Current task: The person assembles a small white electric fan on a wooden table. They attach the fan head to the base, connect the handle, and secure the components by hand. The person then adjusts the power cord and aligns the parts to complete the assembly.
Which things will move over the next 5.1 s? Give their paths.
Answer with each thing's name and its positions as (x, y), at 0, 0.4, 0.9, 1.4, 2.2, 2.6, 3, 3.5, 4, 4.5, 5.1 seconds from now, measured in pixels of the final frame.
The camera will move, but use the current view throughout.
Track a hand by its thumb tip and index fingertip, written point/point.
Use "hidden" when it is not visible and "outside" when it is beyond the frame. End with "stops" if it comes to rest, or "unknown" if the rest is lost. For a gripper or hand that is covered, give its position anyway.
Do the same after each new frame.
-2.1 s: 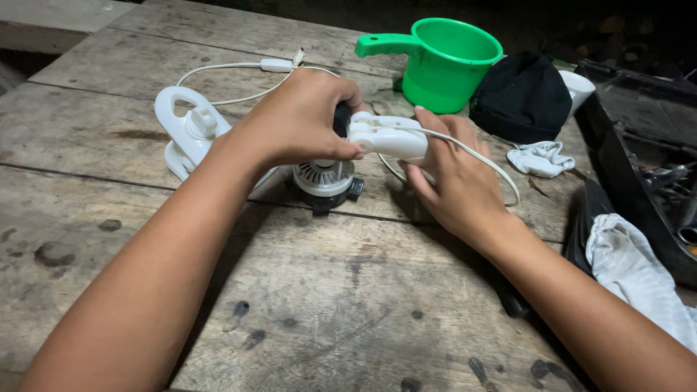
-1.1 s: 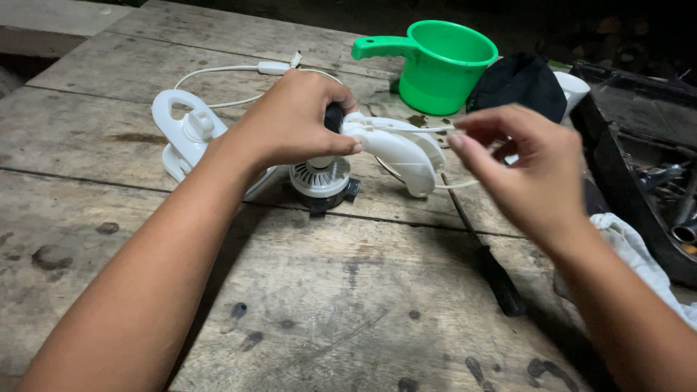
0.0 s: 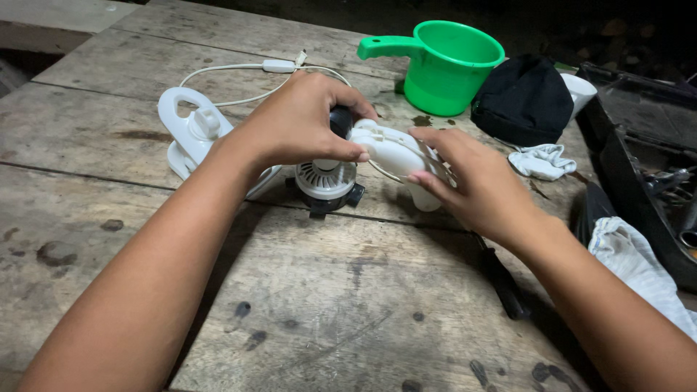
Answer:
black and white fan motor head: (326, 167) (325, 165) (320, 158) (323, 162) (327, 167) (320, 155) (315, 150) (314, 150) (322, 158) (326, 163) (328, 168)
white curved handle half, smooth cover: (399, 161) (397, 159) (397, 157) (399, 155) (410, 152) (408, 143) (404, 134) (401, 134) (387, 145) (395, 153) (395, 148)
white curved handle half, ribbed inside: (405, 140) (408, 141) (408, 137) (415, 137) (417, 128) (415, 117) (410, 110) (410, 111) (396, 125) (393, 132) (395, 133)
left hand: (360, 157)/(367, 119) (359, 156)/(367, 120) (352, 149)/(358, 117) (353, 159)/(365, 122) (360, 159)/(364, 121) (352, 147)/(358, 113) (343, 134)/(347, 107) (343, 132)/(345, 106) (354, 149)/(359, 117) (364, 158)/(367, 124) (363, 158)/(373, 125)
right hand: (410, 180)/(411, 135) (421, 169)/(430, 135) (425, 198)/(414, 147) (417, 184)/(417, 136) (439, 161)/(442, 139) (458, 143)/(460, 135) (469, 139)/(463, 143) (457, 148)/(457, 139) (394, 183)/(413, 137) (401, 178)/(405, 123) (414, 171)/(416, 141)

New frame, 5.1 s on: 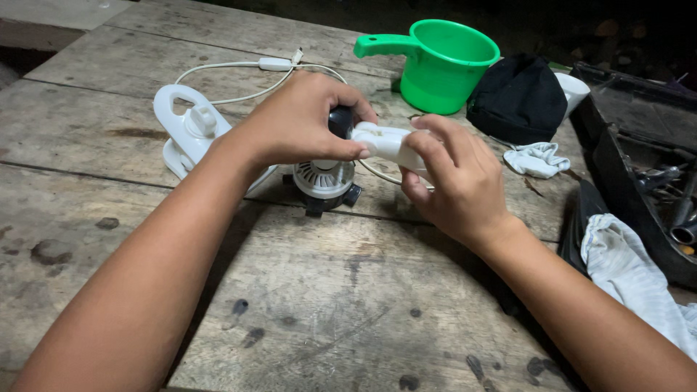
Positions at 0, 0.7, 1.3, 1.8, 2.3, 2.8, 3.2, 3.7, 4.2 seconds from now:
black and white fan motor head: (325, 166) (312, 150) (304, 141) (297, 140) (299, 141) (313, 154) (318, 168) (323, 171) (321, 184)
white curved handle half, smooth cover: (392, 146) (407, 130) (396, 118) (388, 115) (389, 117) (397, 149) (390, 166) (381, 166) (379, 171)
left hand: (360, 156)/(370, 122) (340, 136)/(346, 109) (327, 120)/(332, 95) (312, 114)/(321, 87) (318, 120)/(326, 89) (340, 144)/(353, 111) (340, 164)/(366, 128) (348, 170)/(368, 126) (353, 181)/(361, 140)
right hand: (411, 169)/(413, 138) (474, 155)/(470, 121) (453, 148)/(445, 139) (443, 151)/(436, 136) (441, 155)/(443, 133) (422, 163)/(428, 134) (381, 193)/(373, 142) (367, 185)/(370, 151) (372, 191)/(372, 161)

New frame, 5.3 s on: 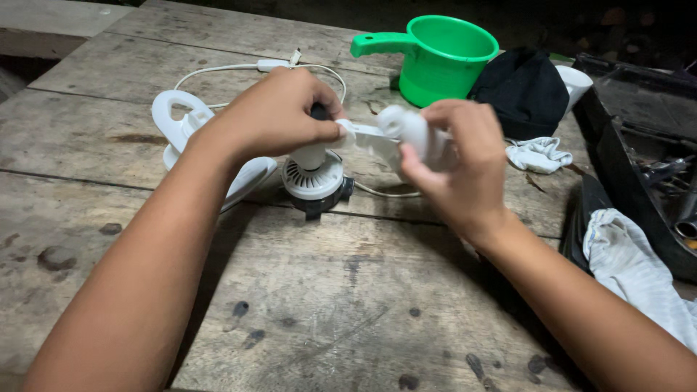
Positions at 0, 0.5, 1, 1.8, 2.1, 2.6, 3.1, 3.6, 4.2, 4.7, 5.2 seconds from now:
black and white fan motor head: (310, 161) (306, 151) (307, 159) (391, 125) (389, 123) (392, 132) (378, 157) (370, 163) (362, 156) (372, 171) (372, 176)
white curved handle half, smooth cover: (419, 134) (395, 154) (422, 149) (470, 163) (464, 205) (455, 230) (428, 237) (427, 255) (478, 308) (479, 289) (492, 308)
white curved handle half, ribbed inside: (376, 142) (372, 124) (390, 158) (429, 177) (418, 202) (413, 238) (393, 245) (383, 265) (370, 258) (379, 267) (381, 274)
left hand: (336, 134)/(335, 120) (327, 118)/(327, 116) (337, 130)/(330, 122) (342, 178)/(368, 127) (357, 134)/(380, 122) (337, 150)/(354, 150) (375, 191)/(391, 197) (388, 185)/(408, 197) (378, 173)/(399, 193) (387, 192)/(405, 209) (387, 199)/(408, 209)
right hand: (406, 145)/(427, 124) (396, 173)/(403, 138) (373, 130)/(377, 109) (443, 112)/(434, 118) (439, 146)/(424, 151) (427, 174)/(408, 176) (408, 185)/(398, 188) (400, 196)/(396, 204) (408, 245)/(411, 244) (429, 218)/(419, 206) (469, 212)/(452, 212)

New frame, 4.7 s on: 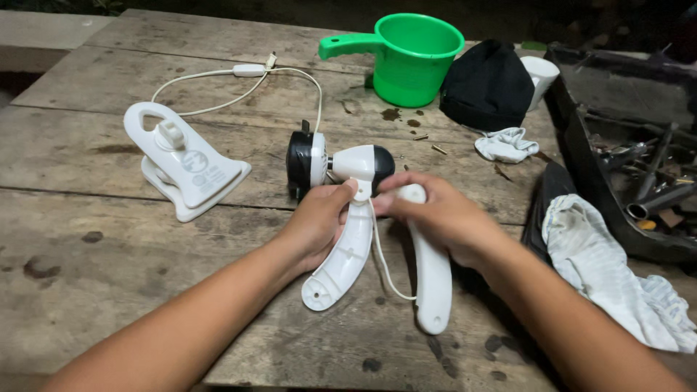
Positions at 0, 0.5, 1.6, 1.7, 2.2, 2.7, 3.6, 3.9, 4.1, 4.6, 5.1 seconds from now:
black and white fan motor head: (339, 163) (340, 168) (321, 145) (319, 144) (323, 143) (325, 146) (334, 146) stops
white curved handle half, smooth cover: (431, 264) (440, 278) (484, 365) (484, 363) (467, 247) (437, 223) (399, 214) (403, 223) (403, 226) (396, 221) (392, 215)
white curved handle half, ribbed inside: (348, 250) (351, 257) (379, 213) (378, 211) (377, 216) (379, 218) (374, 227) (378, 228) stops
left hand: (353, 182)/(371, 197) (354, 188)/(376, 197) (344, 148)/(370, 155) (341, 147)/(368, 153) (347, 150)/(370, 155) (349, 153)/(371, 158) (352, 155)/(375, 157) (354, 159)/(375, 158) stops
right hand: (385, 203)/(380, 193) (419, 195)/(407, 196) (398, 279)/(409, 290) (400, 276)/(409, 283) (435, 195)/(430, 177) (417, 170)/(407, 160) (379, 160)/(381, 157) (379, 163)/(383, 158) (373, 184)/(380, 158) (373, 176)/(380, 151) (376, 171)/(377, 154)

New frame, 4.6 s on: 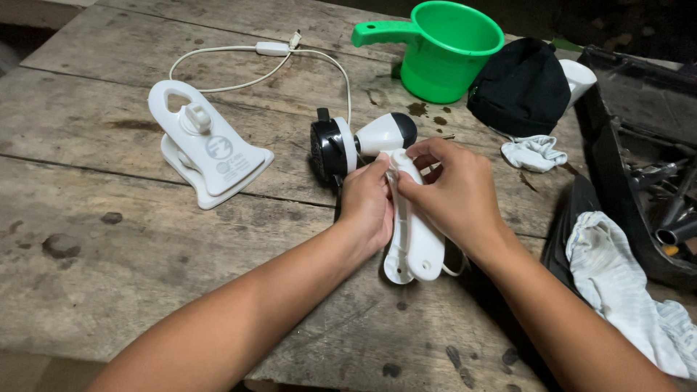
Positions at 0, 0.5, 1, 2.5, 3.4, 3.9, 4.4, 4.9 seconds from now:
right hand: (403, 178)/(411, 152) (406, 172)/(408, 154) (403, 185)/(409, 153) (400, 179)/(409, 152) (401, 185)/(410, 153) (401, 179)/(411, 153) (391, 182)/(407, 158) (413, 165)/(408, 160)

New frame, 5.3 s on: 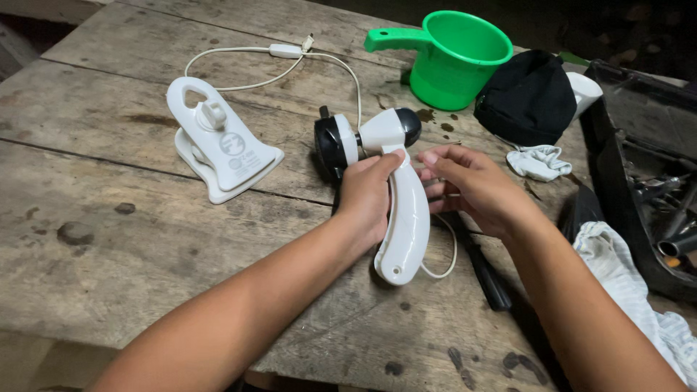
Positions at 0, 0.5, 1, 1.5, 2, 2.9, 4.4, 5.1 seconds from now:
black and white fan motor head: (365, 137) (357, 132) (352, 131) (358, 132) (355, 130) (356, 128) (350, 137) (349, 139)
white curved handle half, smooth cover: (408, 218) (419, 207) (405, 200) (389, 222) (384, 221) (391, 217) (399, 209) (404, 201)
white curved handle half, ribbed inside: (387, 231) (402, 224) (385, 220) (404, 216) (406, 219) (403, 212) (411, 203) (414, 195)
left hand: (399, 153)/(416, 161) (396, 144)/(405, 146) (384, 134)/(401, 136) (358, 154)/(386, 149) (357, 159)/(385, 149) (359, 160)/(389, 154) (357, 156)/(352, 70) (364, 178)/(385, 107)
right hand: (432, 160)/(426, 166) (443, 211)/(437, 199) (438, 193)/(397, 193) (407, 212)/(376, 207) (400, 221)/(371, 210) (385, 246)/(374, 220) (393, 220)/(381, 200) (402, 224)/(395, 204)

